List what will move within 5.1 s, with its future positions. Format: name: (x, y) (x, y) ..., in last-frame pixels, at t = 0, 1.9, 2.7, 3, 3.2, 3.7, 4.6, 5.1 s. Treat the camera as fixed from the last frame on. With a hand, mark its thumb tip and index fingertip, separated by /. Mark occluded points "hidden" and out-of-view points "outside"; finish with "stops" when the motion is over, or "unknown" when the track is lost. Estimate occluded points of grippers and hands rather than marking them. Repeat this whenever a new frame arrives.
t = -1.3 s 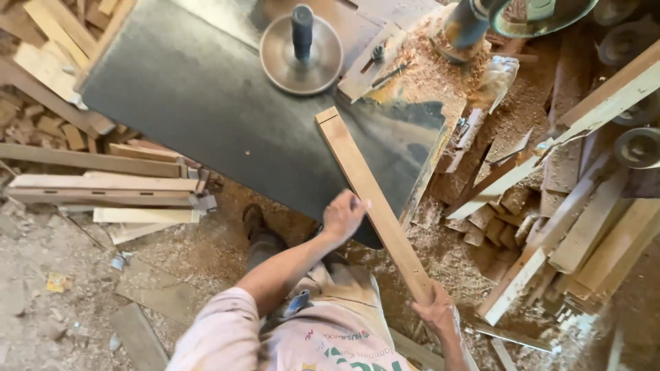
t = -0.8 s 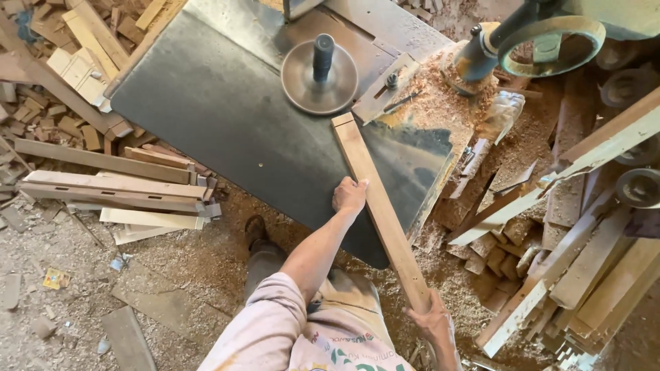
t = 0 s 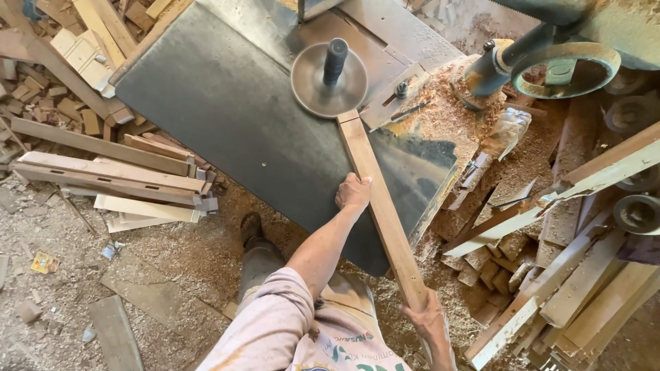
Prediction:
long wooden rail with mortise slots: (384, 211) (566, 340) (410, 277) (382, 266) (382, 250) (389, 228) (387, 212) (387, 210)
left hand: (366, 177)/(360, 187) (523, 367)/(552, 316) (278, 159)/(282, 157) (343, 219)/(335, 226) (365, 220)/(352, 231) (374, 197)/(364, 204) (373, 181)/(362, 187) (372, 179)/(363, 187)

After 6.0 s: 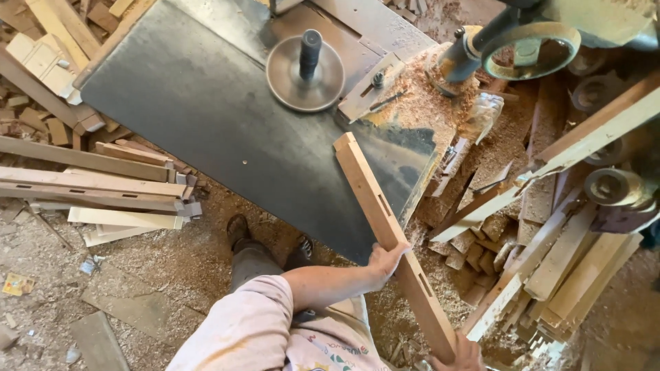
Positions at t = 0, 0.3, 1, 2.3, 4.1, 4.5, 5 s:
long wooden rail with mortise slots: (398, 247) (395, 256) (376, 225) (375, 203) (217, 221) (97, 219) (0, 188)
left hand: (408, 246)/(387, 246) (396, 249)/(394, 249) (357, 185)/(346, 194) (355, 165)/(346, 175) (204, 263)/(209, 271) (159, 302)/(172, 312) (90, 313)/(109, 321)
right hand: (428, 353)/(455, 334) (436, 362)/(439, 351) (405, 322)/(426, 306) (407, 298)/(431, 283) (280, 273)/(295, 248) (125, 239)/(148, 220) (109, 236)/(119, 216)

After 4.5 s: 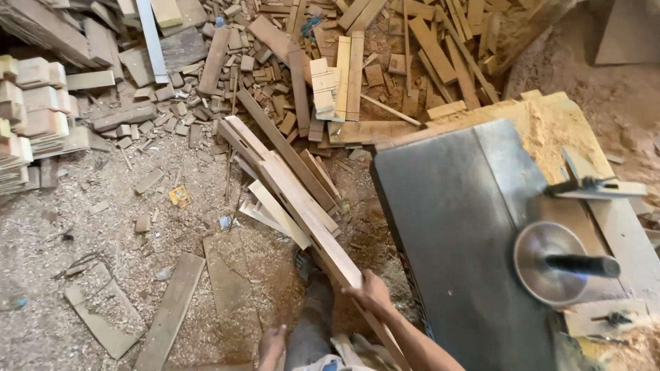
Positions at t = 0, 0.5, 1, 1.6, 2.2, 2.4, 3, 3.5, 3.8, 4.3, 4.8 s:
long wooden rail with mortise slots: (330, 253) (269, 163) (248, 148) (266, 120) (270, 145) stops
short grooved wooden block: (323, 87) (323, 87) (323, 87) (323, 87) (323, 87) (323, 87) (308, 97) (297, 165) (306, 180) (350, 271) outside
left hand: (284, 324)/(286, 339) (244, 293)/(247, 309) (246, 287)/(252, 296) (279, 287)/(277, 300) (329, 111)/(309, 116) (336, 101)/(313, 99) (310, 103)/(319, 110) (300, 200)/(297, 189) (308, 239)/(274, 214) (337, 255)/(332, 246) outside/(445, 366)
right hand: (343, 289)/(358, 280) (302, 250)/(315, 237) (301, 258)/(302, 254) (311, 188)/(318, 173) (363, 145)/(374, 139) (363, 156)/(375, 152) (359, 144)/(372, 141) (312, 165)/(321, 158) (285, 203)/(289, 198) (362, 303)/(359, 287) outside

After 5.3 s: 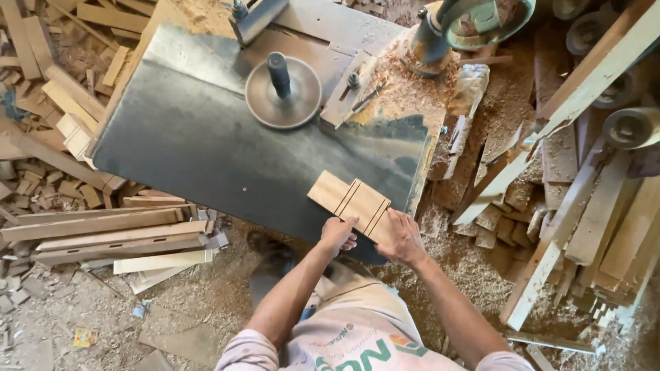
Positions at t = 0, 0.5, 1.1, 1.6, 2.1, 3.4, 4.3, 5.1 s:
short grooved wooden block: (360, 207) (356, 178) (345, 154) (338, 150) (331, 149) (316, 143) (311, 141) (309, 139)
left hand: (356, 219)/(352, 230) (355, 187)/(360, 203) (343, 156)/(351, 171) (337, 153)/(345, 169) (328, 156)/(330, 172) (318, 156)/(319, 168) (314, 158)/(311, 171) (310, 155)/(308, 169)
right hand: (376, 249)/(388, 209) (382, 216)/(384, 174) (374, 181)/(369, 142) (367, 178)/(364, 139) (354, 184)/(358, 144) (328, 181)/(342, 144) (318, 172)/(336, 145) (313, 168)/(332, 143)

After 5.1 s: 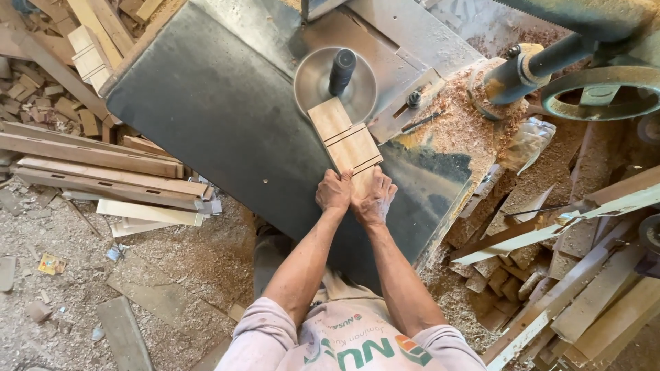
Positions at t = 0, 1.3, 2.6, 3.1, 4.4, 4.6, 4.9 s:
short grooved wooden block: (350, 148) (347, 148) (344, 149) (346, 152) (406, 265) (394, 254) (388, 239)
left hand: (349, 169)/(340, 181) (344, 166)/(333, 179) (334, 161)/(320, 173) (334, 164)/(319, 174) (396, 258)/(393, 238) (378, 245)/(376, 229) (362, 248)/(357, 248)
right hand: (348, 184)/(377, 164) (340, 183)/(371, 168) (323, 181)/(360, 174) (318, 187)/(358, 179) (432, 303)/(388, 289) (408, 305)/(393, 277) (389, 287)/(416, 250)

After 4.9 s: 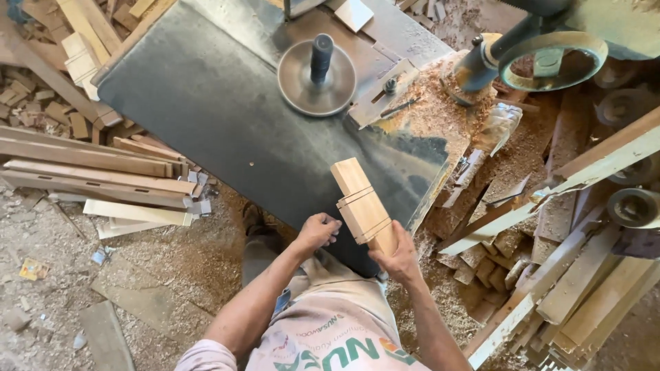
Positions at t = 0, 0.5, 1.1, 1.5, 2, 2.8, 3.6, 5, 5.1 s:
short grooved wooden block: (364, 211) (364, 205) (403, 194) (369, 197) (381, 200) (363, 188) (399, 195) (438, 198) (443, 193)
left hand: (340, 222)/(336, 224) (352, 234)/(342, 231) (385, 208)/(385, 189) (361, 195)/(354, 195) (368, 203)/(369, 203) (358, 193)/(356, 210) (389, 213)/(377, 182) (332, 246)/(327, 250) (278, 248)/(274, 252)
right hand: (366, 255)/(391, 222) (369, 250)/(398, 212) (457, 201)/(462, 177) (401, 222)/(391, 214) (414, 239)/(394, 223) (374, 232)/(386, 199) (429, 227)/(397, 228) (462, 241)/(429, 226) (458, 240)/(436, 222)

